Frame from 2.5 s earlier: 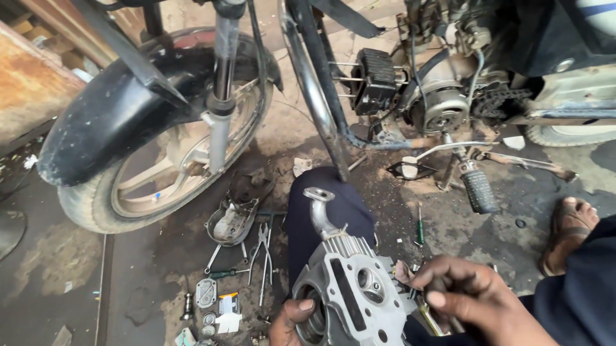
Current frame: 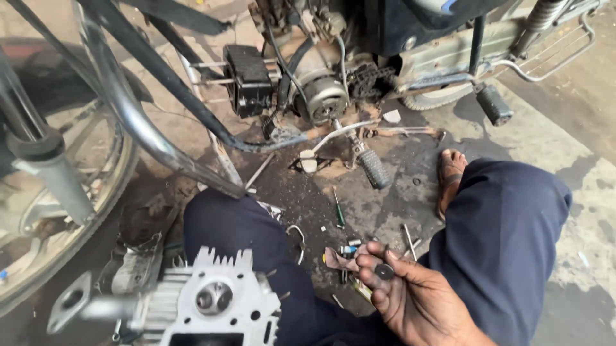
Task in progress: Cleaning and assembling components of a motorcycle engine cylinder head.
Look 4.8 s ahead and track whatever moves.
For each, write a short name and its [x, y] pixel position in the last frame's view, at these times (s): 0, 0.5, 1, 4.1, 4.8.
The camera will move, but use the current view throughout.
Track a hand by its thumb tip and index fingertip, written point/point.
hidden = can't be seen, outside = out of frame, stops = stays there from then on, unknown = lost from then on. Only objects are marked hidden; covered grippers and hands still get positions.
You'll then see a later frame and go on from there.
silver cylinder head with intake pipe: hidden hidden hidden [305, 239] [297, 300]
steel engine valve: [384, 272] [370, 271] [316, 259] hidden hidden
right hand: [391, 255]/[367, 248] [373, 261]/[354, 246] [315, 274]/[307, 267] [348, 222]/[332, 215] [324, 277]/[311, 261]

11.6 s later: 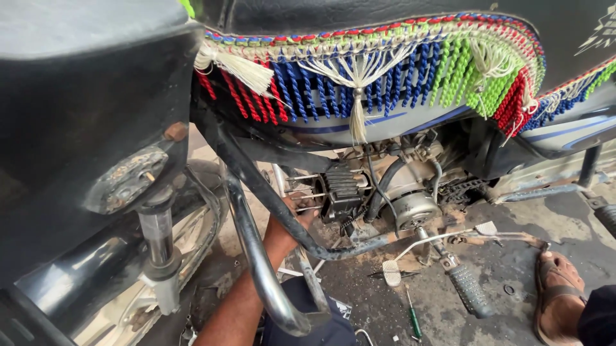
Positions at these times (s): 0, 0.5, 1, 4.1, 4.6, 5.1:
left hand: [316, 212]/[304, 198] [322, 209]/[313, 204] [265, 310]/[258, 298] outside outside outside

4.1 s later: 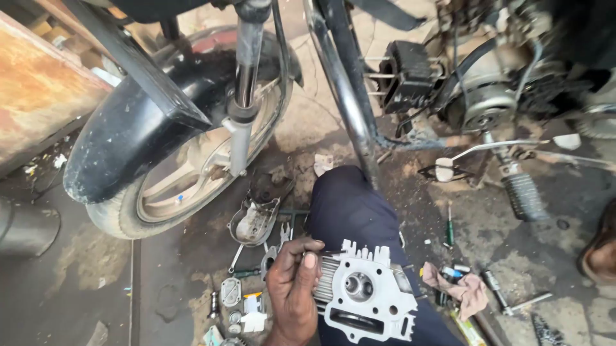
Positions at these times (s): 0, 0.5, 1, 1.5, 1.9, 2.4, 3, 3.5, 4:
silver cylinder head with intake pipe: [364, 293] [364, 304] [368, 300] [366, 293] [327, 292] stops
steel engine valve: hidden hidden hidden [429, 261] [438, 257] [451, 252] [440, 283] [436, 284] [452, 278]
steel engine valve: hidden [330, 248] [324, 252] [302, 255] [386, 253] [398, 270] [405, 268] [403, 270] [408, 273]
left hand: [310, 257]/[319, 249] [331, 265]/[324, 250] [331, 259]/[330, 240] [318, 263]/[332, 256] [384, 258]/[398, 249] [381, 252]/[388, 243] [403, 276]/[400, 265] [401, 278]/[390, 258] [405, 283]/[393, 261]

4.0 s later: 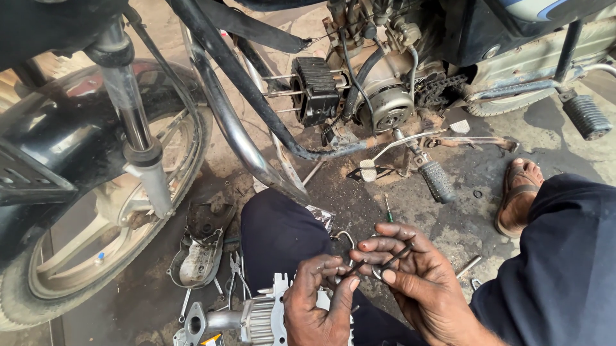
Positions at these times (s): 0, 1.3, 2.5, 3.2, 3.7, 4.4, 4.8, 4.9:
silver cylinder head with intake pipe: [271, 317] [429, 292] hidden hidden hidden hidden hidden hidden
steel engine valve: [389, 264] [588, 148] hidden hidden hidden hidden hidden hidden
left hand: [351, 279]/[337, 262] [393, 337]/[415, 243] [367, 182]/[383, 182] [341, 92]/[356, 100] [308, 12]/[303, 15] [306, 44]/[290, 50] stops
right hand: [385, 275]/[380, 228] [598, 124]/[565, 143] [398, 161]/[389, 155] outside/[381, 3] [376, 4]/outside outside outside outside

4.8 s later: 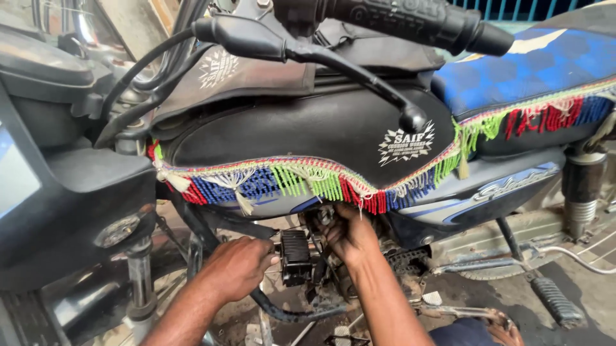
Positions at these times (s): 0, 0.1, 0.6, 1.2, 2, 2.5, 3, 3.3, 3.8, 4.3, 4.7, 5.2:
left hand: [276, 258]/[266, 258] [277, 257]/[266, 257] [278, 257]/[271, 252] [320, 268]/[324, 268] [346, 208]/[349, 204] [347, 212]/[347, 208] [351, 212]/[350, 208] [356, 208]/[355, 208] [356, 210]/[353, 206] [348, 207]/[351, 202] [350, 207]/[350, 199] [346, 229]/[340, 211]
right hand: [339, 205]/[335, 199] [338, 204]/[333, 202] [337, 201]/[338, 198] [354, 192]/[345, 191] [356, 211]/[357, 206] [358, 209]/[356, 212] [357, 220]/[356, 212] [361, 212]/[354, 211] [361, 207]/[354, 209] [356, 209]/[348, 204] [353, 203]/[348, 204] [349, 205]/[348, 209]

